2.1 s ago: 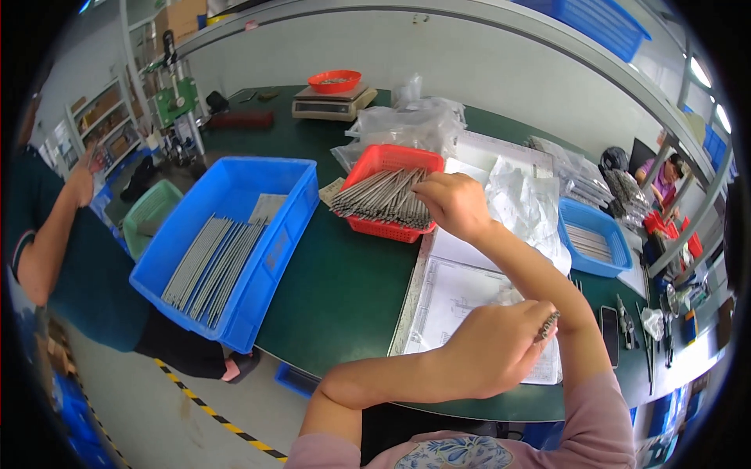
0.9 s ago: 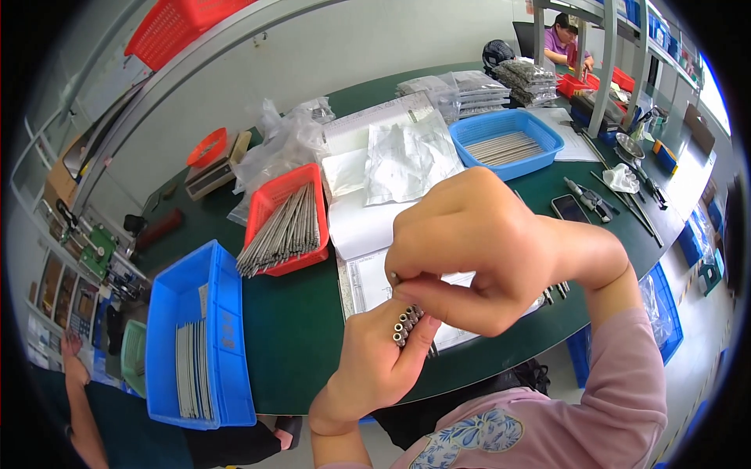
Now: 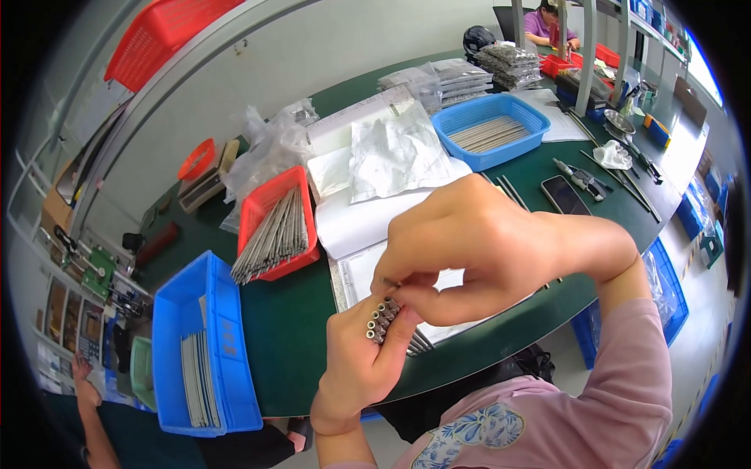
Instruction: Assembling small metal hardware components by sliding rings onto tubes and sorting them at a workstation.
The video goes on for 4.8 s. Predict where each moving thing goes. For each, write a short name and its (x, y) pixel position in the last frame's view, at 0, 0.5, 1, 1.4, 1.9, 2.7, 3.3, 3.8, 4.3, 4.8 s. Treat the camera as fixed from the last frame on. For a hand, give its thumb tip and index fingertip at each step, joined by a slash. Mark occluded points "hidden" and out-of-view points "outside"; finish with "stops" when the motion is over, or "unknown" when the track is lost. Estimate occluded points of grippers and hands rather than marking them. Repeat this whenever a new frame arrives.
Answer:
bundle of thin metal tubes: (390, 325) (392, 326) (392, 330) (394, 323) (414, 335) (417, 304) (393, 317) (383, 326) (378, 349) (389, 334)
small metal gauge pin: (391, 285) hidden hidden hidden hidden (399, 265) (389, 262) (365, 287) (360, 282) (367, 302)
thin metal tube: hidden (503, 221) (555, 193) hidden hidden hidden hidden hidden hidden hidden
left hand: (415, 306)/(411, 295) (400, 294)/(396, 264) (371, 305)/(379, 271) (383, 299)/(389, 275) (439, 284)/(452, 302) (433, 292)/(450, 289) (422, 298)/(436, 279) (407, 311)/(419, 290) (394, 309)/(399, 294) (417, 317)/(413, 309)
right hand: (412, 284)/(406, 276) (529, 151)/(530, 141) (590, 214)/(593, 213) (574, 211)/(573, 205) (435, 158)/(421, 165) (406, 227)/(401, 206) (397, 272)/(390, 263) (373, 285)/(372, 283) (376, 285)/(371, 285) (385, 303)/(383, 295)

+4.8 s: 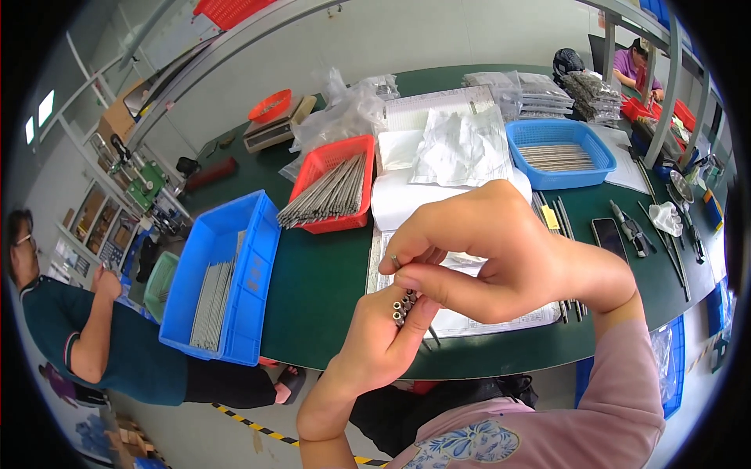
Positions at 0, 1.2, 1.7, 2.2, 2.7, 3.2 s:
bundle of thin metal tubes: (407, 310) (409, 309) (417, 290) (419, 297) (413, 330) (406, 312)
small metal gauge pin: (398, 267) (406, 262) (375, 275) (346, 288) (318, 299) (360, 252)
crumpled white cloth: (465, 260) (465, 260) (465, 260) (465, 260) (455, 250) (440, 234)
left hand: (438, 301)/(437, 294) (443, 298)/(452, 301) (441, 284)/(448, 272) (434, 287)/(449, 275) (433, 301)/(445, 294) (430, 280)/(443, 273)
right hand: (414, 274)/(415, 265) (416, 264)/(408, 264) (418, 256)/(407, 246) (491, 189)/(497, 188) (472, 255)/(465, 246) (420, 209)/(433, 215)

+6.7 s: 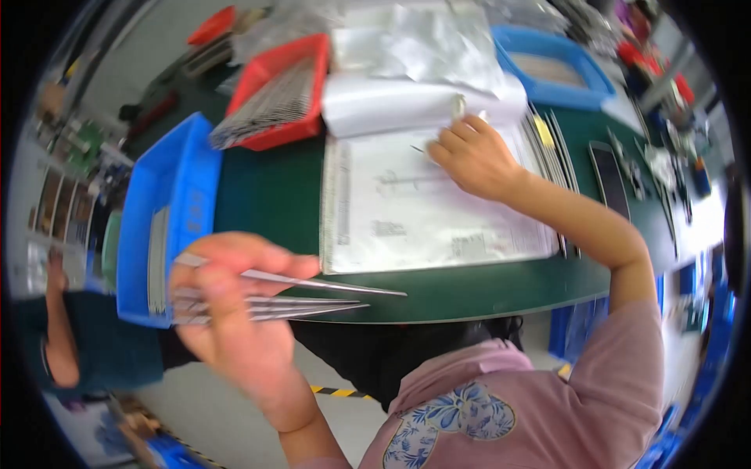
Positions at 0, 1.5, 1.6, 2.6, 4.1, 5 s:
bundle of thin metal tubes: (264, 307) (280, 353) (280, 355) (338, 257) (336, 254) (336, 260)
small metal gauge pin: (418, 149) (418, 149) (418, 149) (311, 132) (223, 327) hidden
crumpled white cloth: (466, 114) (463, 185) stops
left hand: (186, 284)/(233, 268) (246, 337)/(269, 311) (247, 336)/(270, 311) (375, 224)/(388, 254) (371, 224)/(391, 259) (373, 223)/(396, 255)
right hand: (445, 166)/(445, 161) (304, 95)/(288, 90) (309, 90)/(295, 86) (348, 128)/(337, 87) (314, 198)/(304, 195) (306, 212)/(303, 214)

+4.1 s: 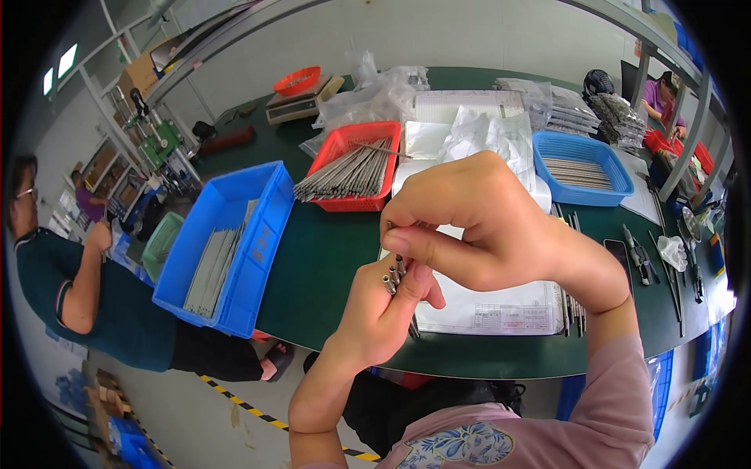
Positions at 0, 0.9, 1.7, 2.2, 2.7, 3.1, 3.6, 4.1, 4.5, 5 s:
bundle of thin metal tubes: (398, 281) (398, 284) (396, 283) (398, 286) (405, 281) (405, 282) (398, 285) (404, 267) (426, 261) (380, 265)
small metal gauge pin: (398, 253) hidden (380, 239) (384, 238) (389, 237) (387, 238) (380, 243) hidden hidden hidden
left hand: (425, 264)/(431, 294) (428, 262)/(435, 291) (427, 264)/(434, 283) (432, 263)/(440, 280) (433, 265)/(442, 280) (436, 263)/(440, 280) (429, 262)/(440, 277) (428, 253)/(432, 279) (442, 259)/(443, 277) (367, 199)/(375, 228)
right hand: (405, 238)/(402, 234) (400, 243)/(400, 243) (388, 250)/(394, 246) (388, 247)/(393, 251) (394, 230)/(405, 238) (400, 253)/(410, 248) (394, 251)/(393, 249) (425, 239)/(420, 230) (419, 263)/(423, 263) unknown

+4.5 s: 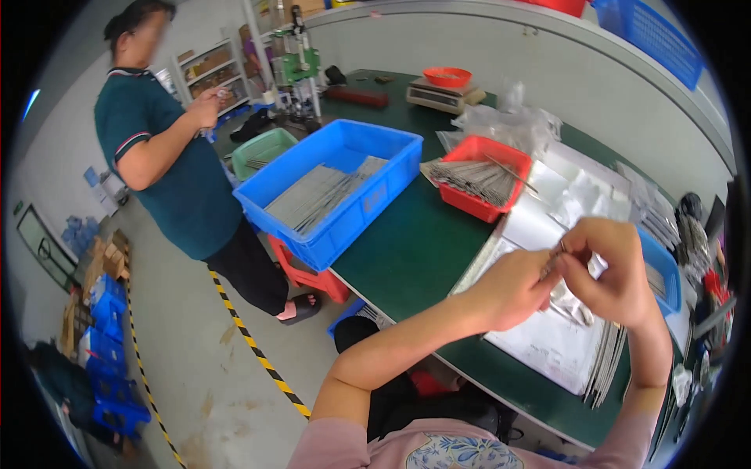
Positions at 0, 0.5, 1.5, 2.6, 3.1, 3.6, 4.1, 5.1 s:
bundle of thin metal tubes: (549, 267) (501, 257) hidden hidden hidden hidden hidden hidden
thin metal tube: hidden (656, 232) (618, 373) hidden hidden hidden hidden hidden
left hand: (566, 269)/(551, 287) (518, 199)/(510, 226) (492, 157)/(495, 153) (477, 174)/(465, 172) (315, 192)/(303, 183) (347, 221)/(319, 192) (346, 232)/(332, 212) (338, 219)/(329, 212)

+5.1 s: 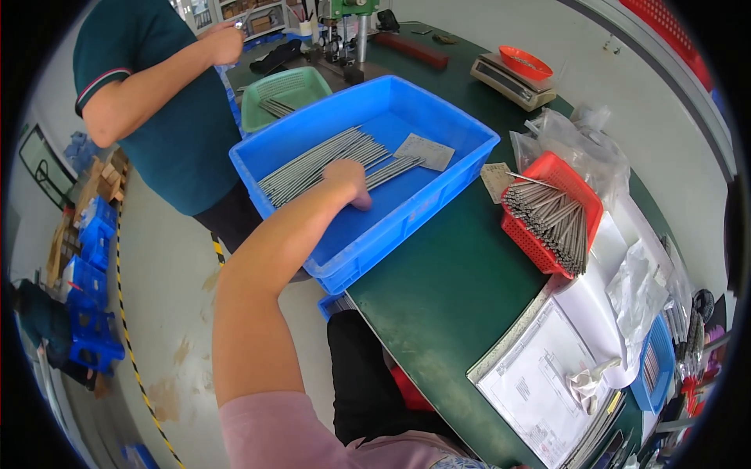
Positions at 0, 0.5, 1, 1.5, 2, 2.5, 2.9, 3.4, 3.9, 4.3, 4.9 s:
bundle of thin metal tubes: (373, 179) (374, 182) (355, 160) (324, 95) (508, 302) (560, 338) (528, 353) (519, 376) (523, 381) (553, 403) (547, 411)
left hand: (358, 206)/(348, 193) (360, 197)/(355, 187) (353, 171)/(352, 160) (315, 84)/(317, 75) (503, 335)/(503, 328) (611, 380)/(630, 373) (539, 445)/(597, 341) (566, 441)/(558, 428) (570, 432)/(569, 417) (578, 412)/(582, 404) (578, 423)/(587, 408)
right hand: (534, 461)/(538, 462) (516, 463)/(517, 466) (514, 460)/(513, 463) (539, 446)/(559, 433) (496, 365)/(515, 347) (516, 345)/(522, 342) (468, 393)/(475, 385) (464, 394)/(473, 384) (478, 421)/(504, 373) (581, 390)/(579, 380) (641, 416)/(641, 410)

